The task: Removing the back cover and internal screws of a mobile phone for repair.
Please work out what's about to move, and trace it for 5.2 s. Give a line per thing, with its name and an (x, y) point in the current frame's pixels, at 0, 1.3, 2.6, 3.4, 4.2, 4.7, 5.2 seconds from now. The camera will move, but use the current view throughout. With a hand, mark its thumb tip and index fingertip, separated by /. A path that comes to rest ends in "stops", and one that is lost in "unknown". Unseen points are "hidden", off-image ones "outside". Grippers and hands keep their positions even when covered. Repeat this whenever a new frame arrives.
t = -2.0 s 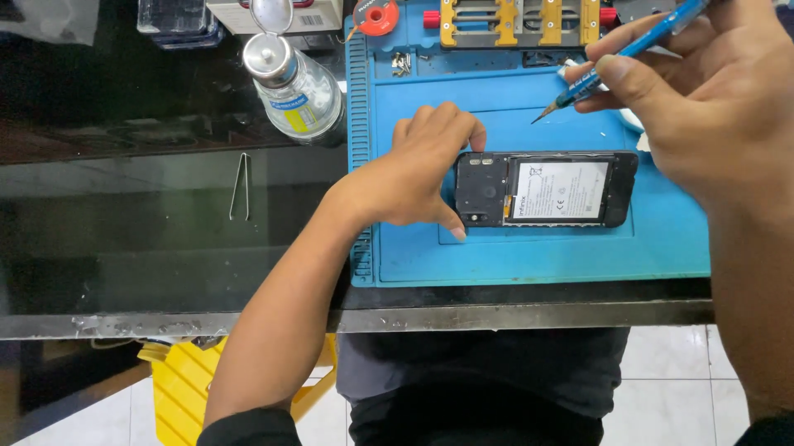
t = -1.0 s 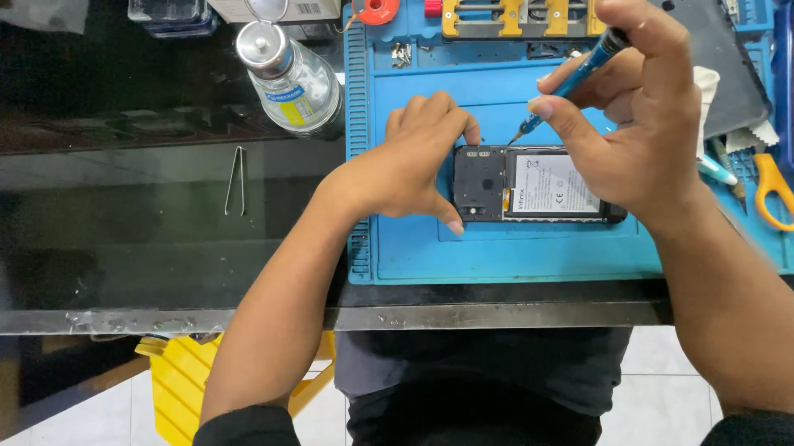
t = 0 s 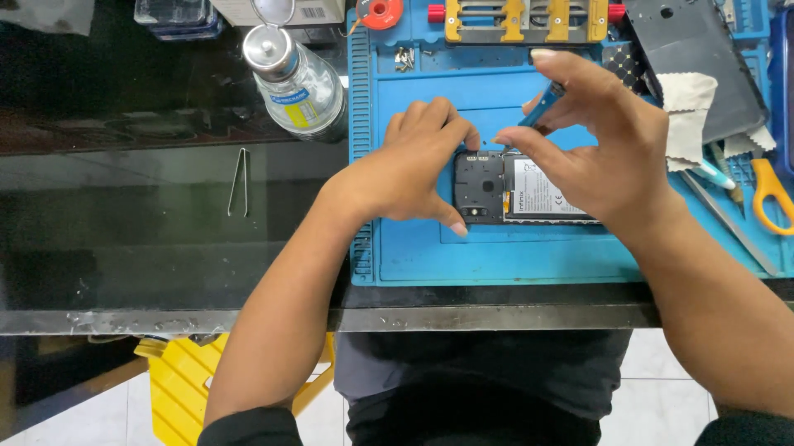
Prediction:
blue precision screwdriver: (537, 111) (538, 109) (540, 106) (538, 107) (557, 90) (581, 71) (552, 108)
left hand: (460, 237)/(471, 153) (456, 168)/(481, 119) (442, 103)/(453, 84) (467, 127)/(477, 115) (495, 142)/(487, 143) (479, 108)/(488, 105) (454, 202)/(465, 147)
right hand: (498, 141)/(544, 67) (509, 132)/(539, 74) (529, 118)/(550, 53) (528, 122)/(549, 55) (544, 104)/(587, 31) (564, 76)/(625, 6) (531, 115)/(576, 43)

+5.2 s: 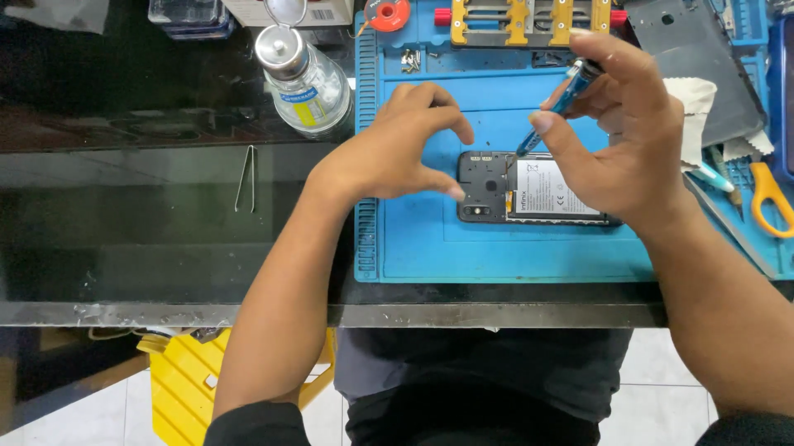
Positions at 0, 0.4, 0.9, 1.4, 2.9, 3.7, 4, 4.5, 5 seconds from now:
blue precision screwdriver: (555, 109) (548, 114) (540, 123) (534, 137) (535, 130) (534, 131) (537, 127) (541, 123) (563, 101)
left hand: (457, 202)/(469, 147) (458, 221)/(470, 153) (458, 221)/(470, 153) (457, 223)/(470, 154) (458, 223)/(470, 153) (463, 220)/(474, 155) (482, 164)/(487, 152) (488, 170)/(500, 166) (497, 155)/(493, 150)
right hand: (534, 116)/(578, 46) (526, 125)/(562, 59) (513, 152)/(549, 81) (521, 149)/(532, 103) (514, 154)/(535, 89) (516, 152)/(533, 88) (524, 144)/(540, 76) (528, 145)/(549, 72) (547, 116)/(604, 40)

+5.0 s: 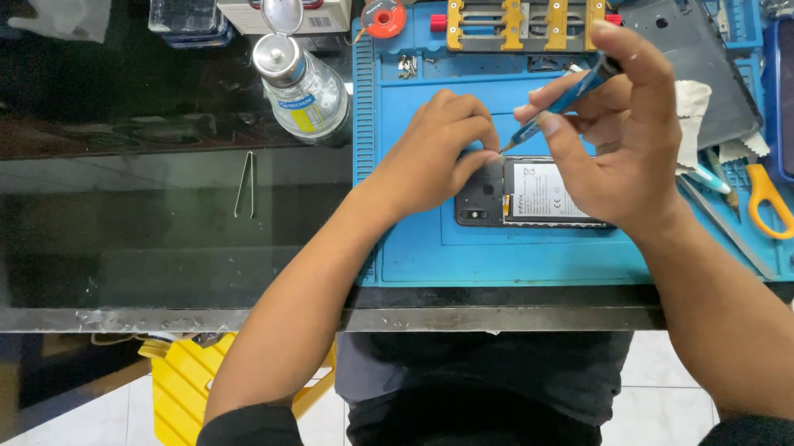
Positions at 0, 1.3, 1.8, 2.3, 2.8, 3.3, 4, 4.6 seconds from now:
blue precision screwdriver: (557, 105) (527, 123) (503, 135) (479, 148) stops
left hand: (494, 159)/(490, 154) (452, 223)/(457, 152) stops
right hand: (542, 120)/(595, 46) (499, 138)/(545, 74) (481, 154)/(514, 88) (470, 160)/(463, 130) (477, 148)/(485, 95) (467, 158)/(478, 107) (468, 165)/(477, 100) (462, 170)/(472, 111)

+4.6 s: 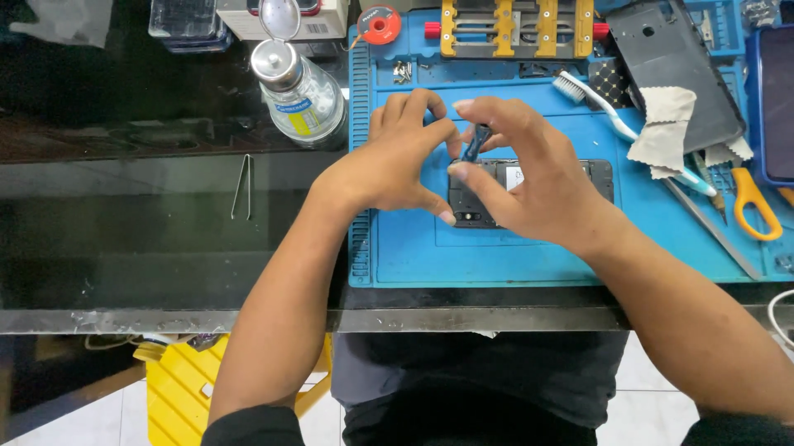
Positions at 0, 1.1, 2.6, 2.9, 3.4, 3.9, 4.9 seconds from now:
blue precision screwdriver: (474, 145) (482, 141) (557, 80) (556, 83) (536, 110) (520, 117) (506, 127)
left hand: (450, 224)/(451, 159) (461, 188)/(458, 173) (459, 123)/(478, 120) (448, 119)/(473, 112) (456, 132)/(467, 134) (454, 121)/(464, 114) (458, 125)/(467, 118)
right hand: (456, 171)/(464, 113) (470, 159)/(480, 98) (537, 87)/(603, 16) (536, 90)/(601, 21) (510, 120)/(559, 45) (501, 130)/(535, 61) (499, 132)/(505, 82)

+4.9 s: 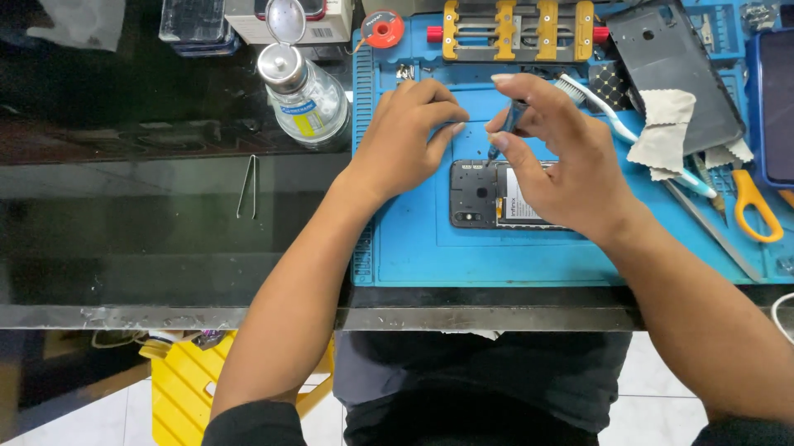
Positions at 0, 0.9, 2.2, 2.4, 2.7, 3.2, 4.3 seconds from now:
right hand: (498, 134)/(504, 85) (498, 141)/(504, 88) (501, 137)/(516, 78) (489, 144)/(512, 84) (498, 137)/(517, 78) (492, 146)/(513, 87) (506, 132)/(518, 76)

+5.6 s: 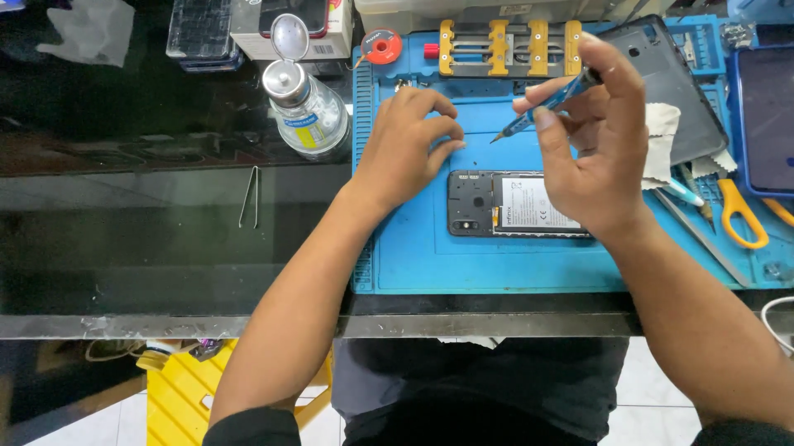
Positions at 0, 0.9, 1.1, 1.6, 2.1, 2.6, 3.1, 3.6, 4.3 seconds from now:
blue precision screwdriver: (547, 105) (553, 100) (552, 101) (537, 121) (518, 140) (534, 122) (501, 134) (523, 150) (510, 163)
left hand: (461, 144)/(455, 139) (455, 136)/(466, 138) (456, 134)/(467, 136) (464, 143)/(473, 140) (460, 132)/(467, 128) (447, 239)/(448, 168) (451, 239)/(449, 176) (451, 250)/(457, 173) (455, 251)/(457, 175)
right hand: (540, 110)/(579, 52) (546, 105)/(592, 41) (548, 104)/(592, 40) (519, 123)/(561, 61) (497, 146)/(523, 88) (514, 125)/(558, 67) (484, 141)/(521, 87) (502, 146)/(531, 102) (492, 165)/(511, 118)

